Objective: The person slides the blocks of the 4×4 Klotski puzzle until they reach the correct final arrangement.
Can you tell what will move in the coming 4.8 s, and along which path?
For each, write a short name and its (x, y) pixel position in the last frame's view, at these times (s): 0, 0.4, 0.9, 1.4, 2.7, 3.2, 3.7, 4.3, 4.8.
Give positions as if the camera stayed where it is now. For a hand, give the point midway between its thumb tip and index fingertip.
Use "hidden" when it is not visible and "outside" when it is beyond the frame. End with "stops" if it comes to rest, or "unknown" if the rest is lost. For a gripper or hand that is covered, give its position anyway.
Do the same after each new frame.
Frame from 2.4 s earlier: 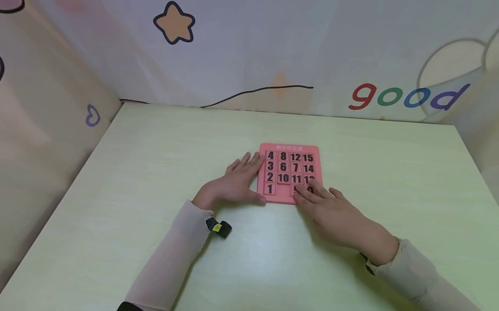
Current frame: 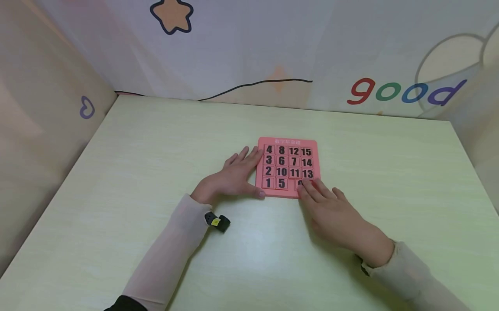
pink number 13 tile: (308, 174) (308, 174) (307, 174) (308, 181) (309, 185) stops
pink number 14 tile: (307, 162) (307, 162) (307, 162) (307, 162) (307, 162) (307, 173) stops
right hand: (303, 198) (293, 198) (307, 185) (308, 190) (306, 172) (307, 180) (307, 185) (309, 163) (306, 164)

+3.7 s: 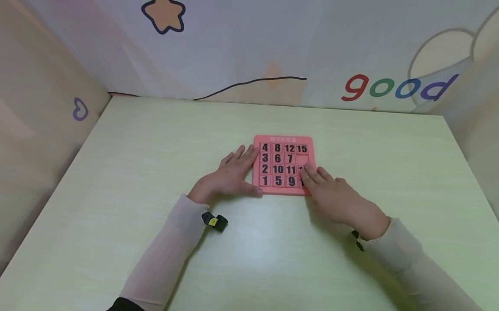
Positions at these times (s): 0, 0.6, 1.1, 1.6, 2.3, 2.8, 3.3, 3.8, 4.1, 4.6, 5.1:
pink number 15 tile: (302, 149) (302, 149) (302, 155) (303, 159) hidden hidden hidden hidden hidden hidden hidden
pink number 12 tile: (290, 148) (290, 148) (290, 148) (290, 148) (290, 148) (291, 148) (300, 148) stops
pink number 8 tile: (278, 148) (278, 148) (278, 148) (278, 148) (278, 148) (278, 148) (278, 148) (278, 148) (278, 148) (279, 147) (288, 147)
right hand: (304, 182) (305, 161) (302, 161) (302, 170) (291, 162) (282, 161) (289, 160) (294, 159) (295, 157) (274, 158) (281, 158)

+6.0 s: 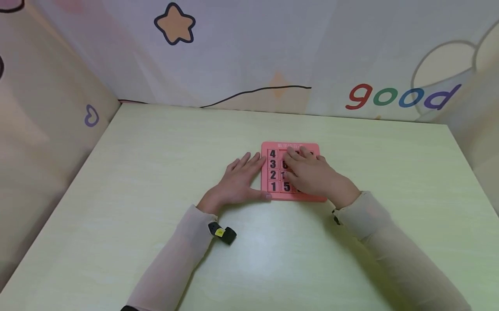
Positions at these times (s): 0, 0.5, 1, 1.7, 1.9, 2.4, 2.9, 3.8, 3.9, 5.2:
pink number 4 tile: (273, 154) (274, 154) (285, 155) stops
pink number 3 tile: (273, 164) (273, 164) (273, 164) (273, 164) (273, 161) (273, 154) stops
pink number 2 tile: (273, 175) (273, 175) (273, 175) (273, 175) (273, 175) (273, 175) (273, 174) (272, 165) stops
right hand: (284, 164) (274, 164) (287, 164) (275, 174) (274, 172) (274, 165) (275, 181) (275, 180) (274, 179) (278, 193)

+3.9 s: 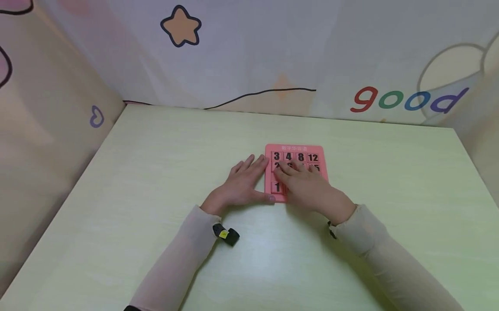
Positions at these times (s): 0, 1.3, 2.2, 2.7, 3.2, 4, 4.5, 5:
pink number 5 tile: hidden hidden hidden (290, 189) (287, 189) (277, 189) stops
pink number 1 tile: (278, 187) (278, 185) (277, 177) stops
right hand: (278, 181) (282, 195) (288, 190) (296, 199) (289, 201) (279, 200) (298, 201) (304, 202)

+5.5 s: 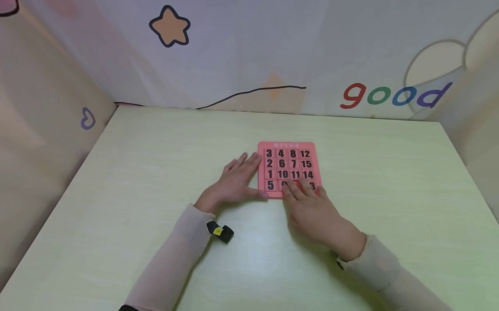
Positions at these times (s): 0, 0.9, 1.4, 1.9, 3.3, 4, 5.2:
pink number 13 tile: (310, 186) (310, 187) (309, 186) (306, 186) (296, 186) stops
pink number 14 tile: (308, 175) (308, 175) (308, 175) (308, 175) (308, 175) (308, 186) hidden
right hand: (286, 199) (297, 200) (306, 197) (294, 198) (296, 185) (294, 191) (290, 182)

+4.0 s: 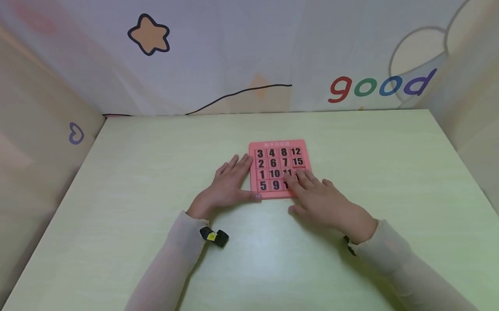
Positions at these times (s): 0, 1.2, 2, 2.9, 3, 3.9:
pink number 15 tile: (298, 162) (297, 162) (299, 172) hidden hidden hidden
right hand: (288, 190) (283, 181) (283, 192) (283, 182) unknown

